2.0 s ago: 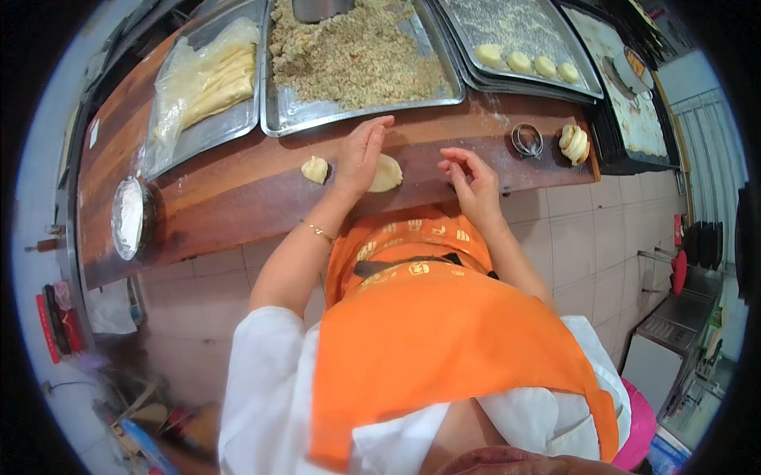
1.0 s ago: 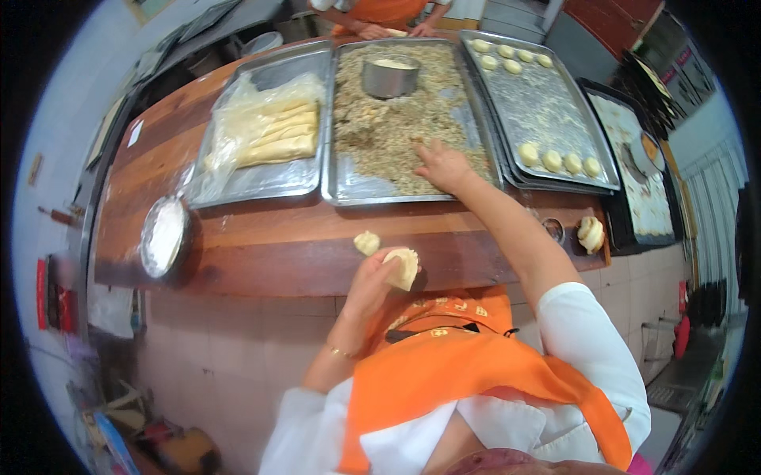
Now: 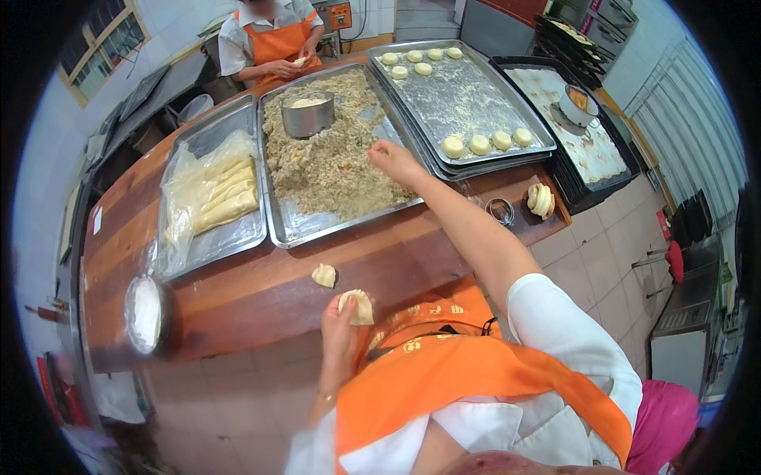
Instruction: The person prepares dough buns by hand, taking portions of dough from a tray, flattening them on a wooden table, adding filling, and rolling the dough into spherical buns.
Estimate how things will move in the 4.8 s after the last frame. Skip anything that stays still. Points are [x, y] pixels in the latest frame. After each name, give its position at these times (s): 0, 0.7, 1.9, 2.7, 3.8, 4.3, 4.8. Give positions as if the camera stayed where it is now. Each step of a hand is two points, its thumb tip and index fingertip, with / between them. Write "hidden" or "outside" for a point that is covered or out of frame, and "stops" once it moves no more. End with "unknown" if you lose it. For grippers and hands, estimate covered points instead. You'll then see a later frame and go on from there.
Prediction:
dough wrapper / filled bun: [357, 308] [345, 300] [364, 225] [349, 203] [372, 219] [379, 218] [374, 229]
portion of filling: [376, 152] [399, 147] [367, 168] hidden hidden [380, 214] [372, 229]
left hand: [352, 299]/[357, 293] [341, 290]/[348, 283] [345, 215]/[358, 208] [346, 199]/[350, 194] [347, 197]/[366, 200] [351, 200]/[369, 188] [348, 205]/[371, 201]
right hand: [370, 149]/[373, 156] [406, 123]/[385, 131] [357, 173]/[354, 158] [358, 215]/[354, 202] [374, 221]/[361, 186] [381, 221]/[367, 178] [376, 220]/[359, 191]

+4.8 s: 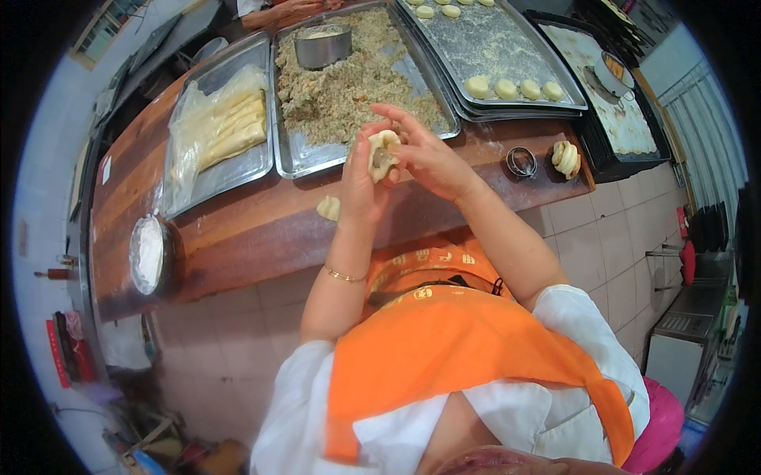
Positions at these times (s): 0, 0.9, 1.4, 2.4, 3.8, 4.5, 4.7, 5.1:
dough wrapper / filled bun: [383, 156] [395, 174] [396, 152] [431, 179] [428, 181] [406, 175] [402, 175] [403, 186]
portion of filling: [382, 158] [400, 174] hidden hidden hidden hidden hidden hidden
tiny dough scrap: hidden hidden hidden hidden [465, 161] [438, 156] [437, 160] hidden
left hand: [358, 131]/[383, 128] [359, 152]/[389, 145] [367, 163]/[402, 150] [420, 170]/[438, 166] [414, 169]/[438, 165] [389, 161]/[404, 156] [384, 167]/[405, 161] [384, 168]/[410, 172]
right hand: [386, 147]/[371, 118] [389, 205]/[372, 149] [387, 151]/[382, 141] [424, 163]/[387, 165] [451, 145]/[393, 163] [427, 162]/[433, 156] [424, 167]/[427, 158] [422, 181]/[425, 175]

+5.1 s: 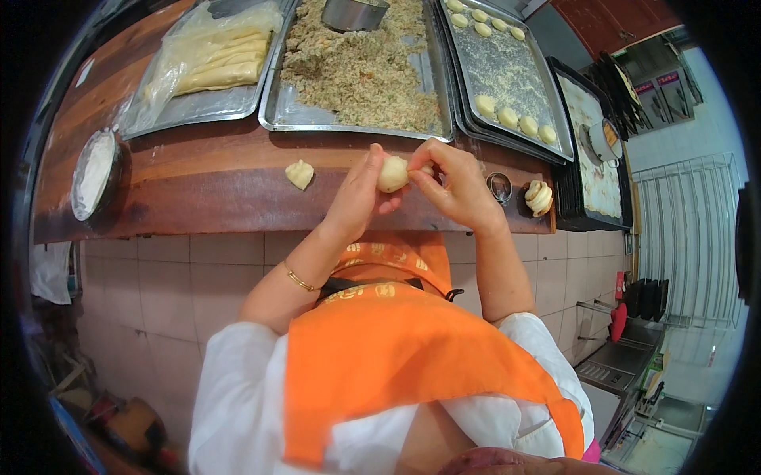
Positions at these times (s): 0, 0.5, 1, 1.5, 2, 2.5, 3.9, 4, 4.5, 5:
dough wrapper / filled bun: [392, 173] [395, 182] [366, 198] [359, 198] [353, 198] [347, 198] [494, 79] [484, 78] [477, 77] [490, 72]
left hand: [377, 150]/[399, 162] [388, 159]/[405, 165] [373, 210]/[378, 184] [411, 185]/[409, 165] [371, 178]/[386, 150] [361, 155]/[370, 139] [303, 186]/[310, 176] [300, 183]/[307, 174] [265, 169]/[272, 162] [245, 194]/[252, 187]
right hand: [413, 175]/[418, 170] [415, 187]/[411, 179] [411, 194]/[408, 179] [441, 202]/[437, 195] [451, 206]/[448, 199] [461, 214]/[455, 202] [482, 82]/[496, 71] [474, 85]/[485, 72] [478, 80]/[482, 67] [465, 142]/[466, 137]

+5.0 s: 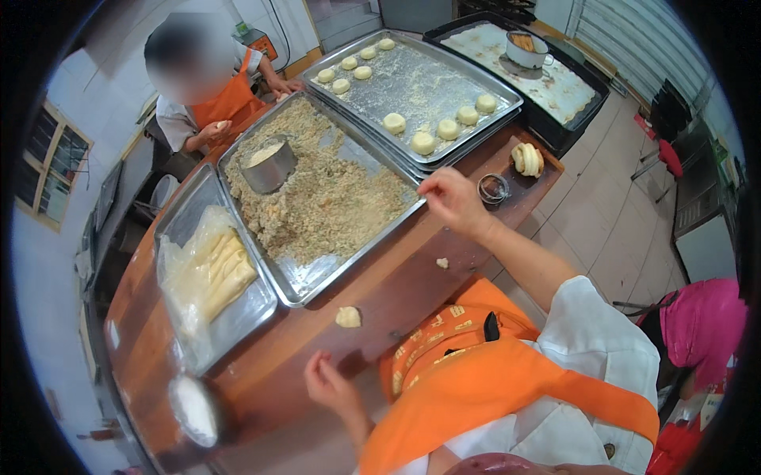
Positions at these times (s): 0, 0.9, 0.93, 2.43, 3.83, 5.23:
long dough strip: [231, 289] [231, 289] [231, 289] [221, 301] [188, 289] [349, 299]
left hand: [320, 361]/[320, 352] [369, 320]/[369, 311] [375, 314]/[374, 306] [259, 281]/[241, 265] [200, 330]/[209, 312] [277, 343]/[267, 323]
right hand: [431, 193]/[428, 190] [395, 124]/[377, 112] [397, 120]/[378, 109] [426, 258]/[423, 256] [182, 292]/[177, 288] [434, 176]/[411, 155]

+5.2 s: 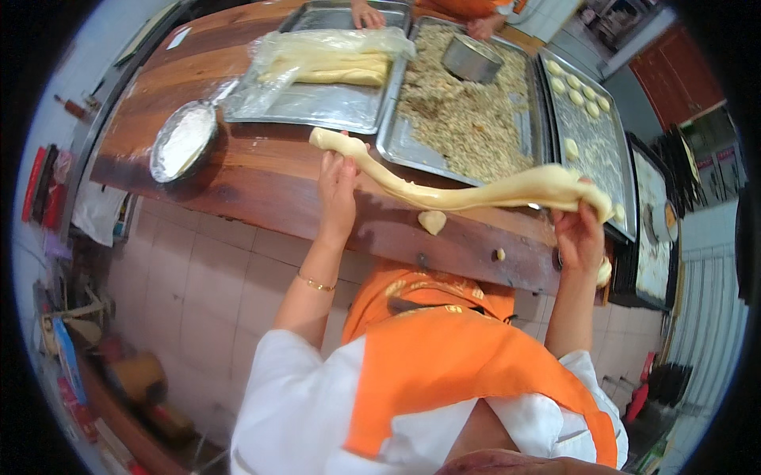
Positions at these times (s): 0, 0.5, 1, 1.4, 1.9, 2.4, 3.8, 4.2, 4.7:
small dough lump: [432, 221] [432, 221] [432, 221] [432, 221] [433, 219] [435, 219] hidden [532, 241] [532, 241]
tiny dough scrap: [499, 254] [499, 254] [499, 254] [499, 254] [503, 254] [533, 254] hidden hidden hidden
long dough strip: [452, 198] [424, 168] [320, 194] [315, 195] [363, 189] [363, 189] [363, 189] [363, 189] [341, 188]
metal ring cutter: [568, 255] [568, 255] [568, 255] [568, 255] [568, 255] [568, 255] [572, 250] [575, 247] [580, 243]
left hand: [350, 161]/[354, 141] [430, 155]/[410, 103] [249, 185]/[225, 180] [365, 197]/[369, 180] [416, 226]/[417, 207] [423, 225]/[428, 213] [506, 258]/[519, 243] [514, 250]/[528, 234] [341, 199]/[341, 172]
right hand: [584, 206]/[584, 179] [437, 125]/[422, 86] [410, 211]/[410, 202] [413, 208]/[410, 194] [499, 253]/[500, 241] [494, 245]/[495, 240] [558, 261]/[566, 243] [577, 208]/[587, 184] [419, 203]/[420, 188]

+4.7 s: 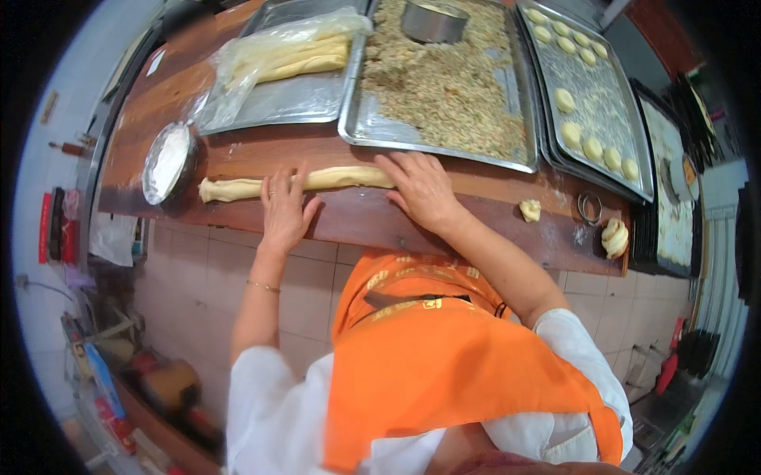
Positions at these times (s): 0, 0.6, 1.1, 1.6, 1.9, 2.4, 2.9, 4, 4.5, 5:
long dough strip: [312, 180] [342, 195] [343, 186] [356, 188] [356, 197] [341, 209] [343, 198] [390, 192] [346, 215] [362, 211]
left hand: [314, 191]/[308, 165] [327, 185]/[320, 172] [245, 177]/[239, 177] [347, 166]/[337, 144] [341, 186]/[335, 158] [319, 222]/[316, 187] [253, 183]/[242, 172] [375, 201]/[388, 182] [397, 230]/[399, 188] [431, 243]/[440, 207]
right hand: [393, 184]/[391, 168] [431, 207]/[425, 191] [365, 193]/[364, 178] [364, 210]/[352, 171] [365, 220]/[352, 177] [353, 228]/[335, 193] [325, 216]/[315, 198] [478, 218]/[481, 201] [451, 243]/[459, 203] [446, 253]/[451, 212]

